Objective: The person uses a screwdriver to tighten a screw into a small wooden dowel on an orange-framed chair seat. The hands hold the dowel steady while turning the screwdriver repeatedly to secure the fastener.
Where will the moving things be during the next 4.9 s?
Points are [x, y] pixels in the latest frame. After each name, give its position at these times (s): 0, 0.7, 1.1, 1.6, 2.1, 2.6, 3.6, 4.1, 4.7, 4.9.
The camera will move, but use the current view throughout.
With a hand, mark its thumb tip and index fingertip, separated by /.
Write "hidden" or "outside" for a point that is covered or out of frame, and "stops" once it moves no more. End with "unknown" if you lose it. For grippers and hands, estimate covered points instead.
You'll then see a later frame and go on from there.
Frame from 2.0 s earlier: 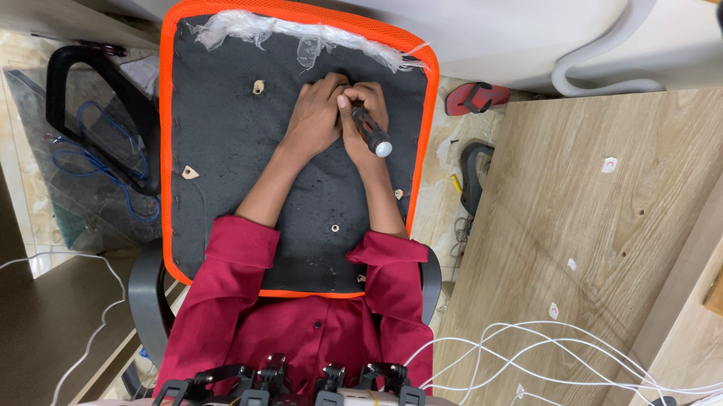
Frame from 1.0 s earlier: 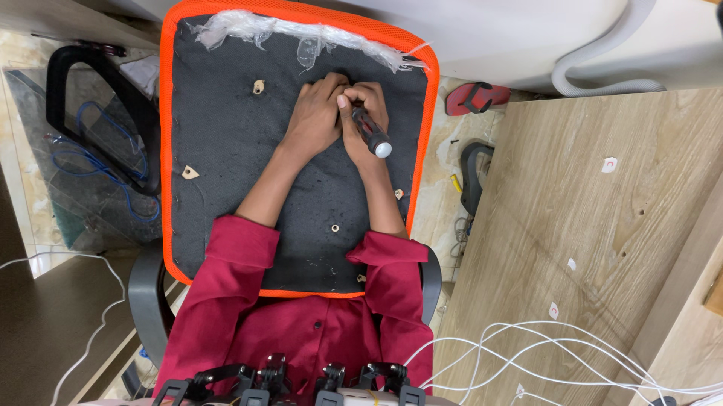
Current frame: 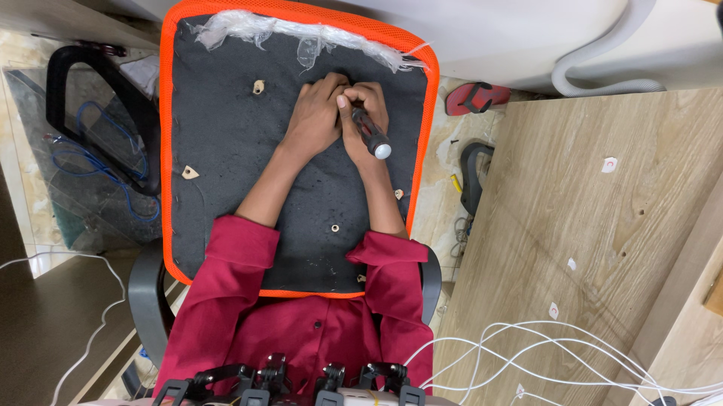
red and black screwdriver: [368, 131] [368, 135] [367, 138] [353, 139] [389, 118] [390, 105] [362, 97] [364, 105] [361, 114] [368, 103]
right hand: [336, 98]/[345, 94] [335, 98]/[345, 94] [335, 98]/[345, 95] [327, 108]/[365, 86] [364, 113]/[406, 84] [363, 105]/[406, 80] [346, 102]/[354, 83] [337, 102]/[344, 96] [331, 106]/[343, 102] [333, 103]/[342, 102]

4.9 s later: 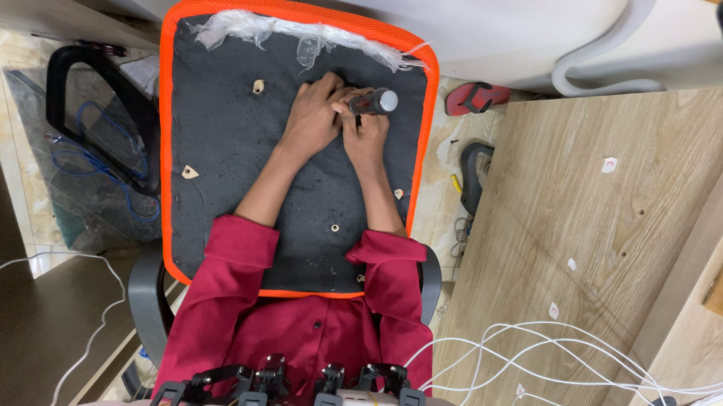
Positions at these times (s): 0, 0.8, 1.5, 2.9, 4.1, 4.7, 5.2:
red and black screwdriver: [368, 103] [384, 70] [360, 93] [365, 88] [364, 81] [363, 78] [364, 64]
right hand: [333, 103]/[342, 102] [348, 93]/[347, 96] [338, 100]/[345, 95] stops

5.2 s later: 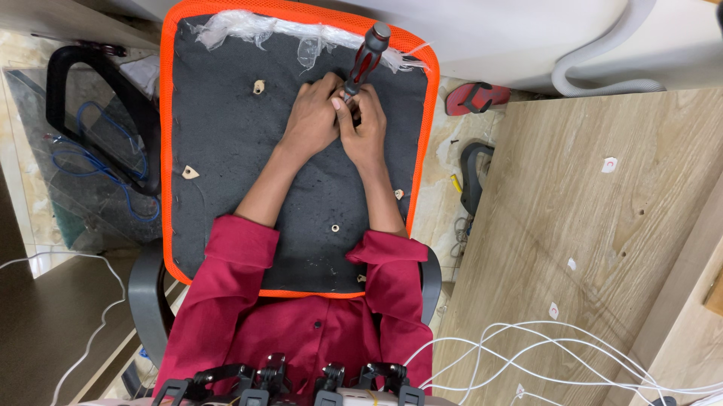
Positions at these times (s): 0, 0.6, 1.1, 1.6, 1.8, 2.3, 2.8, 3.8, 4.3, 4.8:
red and black screwdriver: [364, 64] [362, 66] [364, 64] [364, 63] [359, 72] [359, 87] [359, 95] [364, 98] [356, 106] [361, 109]

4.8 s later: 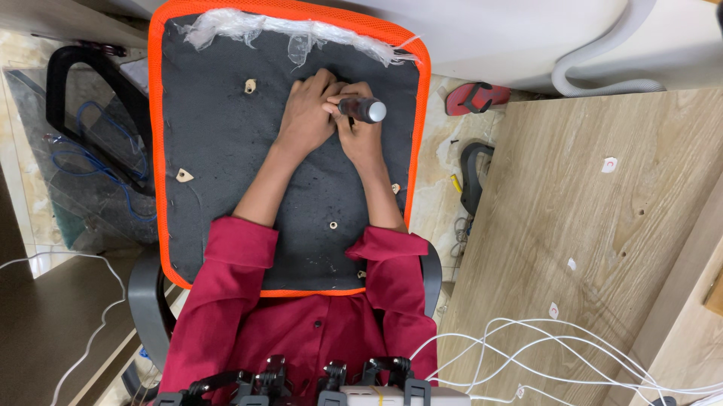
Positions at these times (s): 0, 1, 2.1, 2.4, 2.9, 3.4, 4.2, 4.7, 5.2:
red and black screwdriver: [357, 108] [356, 122] [358, 109] [377, 89] [382, 99] [360, 85] [394, 112] [382, 115] [383, 109]
black chair seat with orange edge: [287, 151] [280, 151] [288, 153] [292, 152] [280, 152] [260, 144] [285, 149] stops
left hand: [336, 109]/[343, 90] [330, 104]/[339, 88] [339, 106]/[344, 96] [346, 105]/[346, 99] [337, 105]/[336, 97] [309, 86]/[309, 81] [343, 105]/[344, 95] [341, 109]/[346, 97] [338, 108]/[341, 101]
right hand: [325, 105]/[333, 97] [328, 100]/[335, 106] [335, 98]/[348, 102] [350, 96]/[349, 87] [344, 97]/[342, 90] [313, 79]/[309, 73] [355, 98]/[352, 97] [346, 103]/[346, 99] [345, 99]/[344, 96]

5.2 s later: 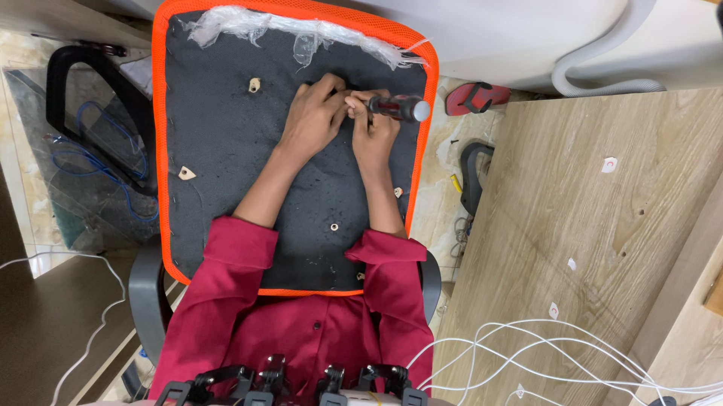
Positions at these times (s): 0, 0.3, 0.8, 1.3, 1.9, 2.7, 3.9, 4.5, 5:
red and black screwdriver: [390, 107] [381, 117] [381, 108] [397, 105] [387, 114] [390, 123] [391, 110] stops

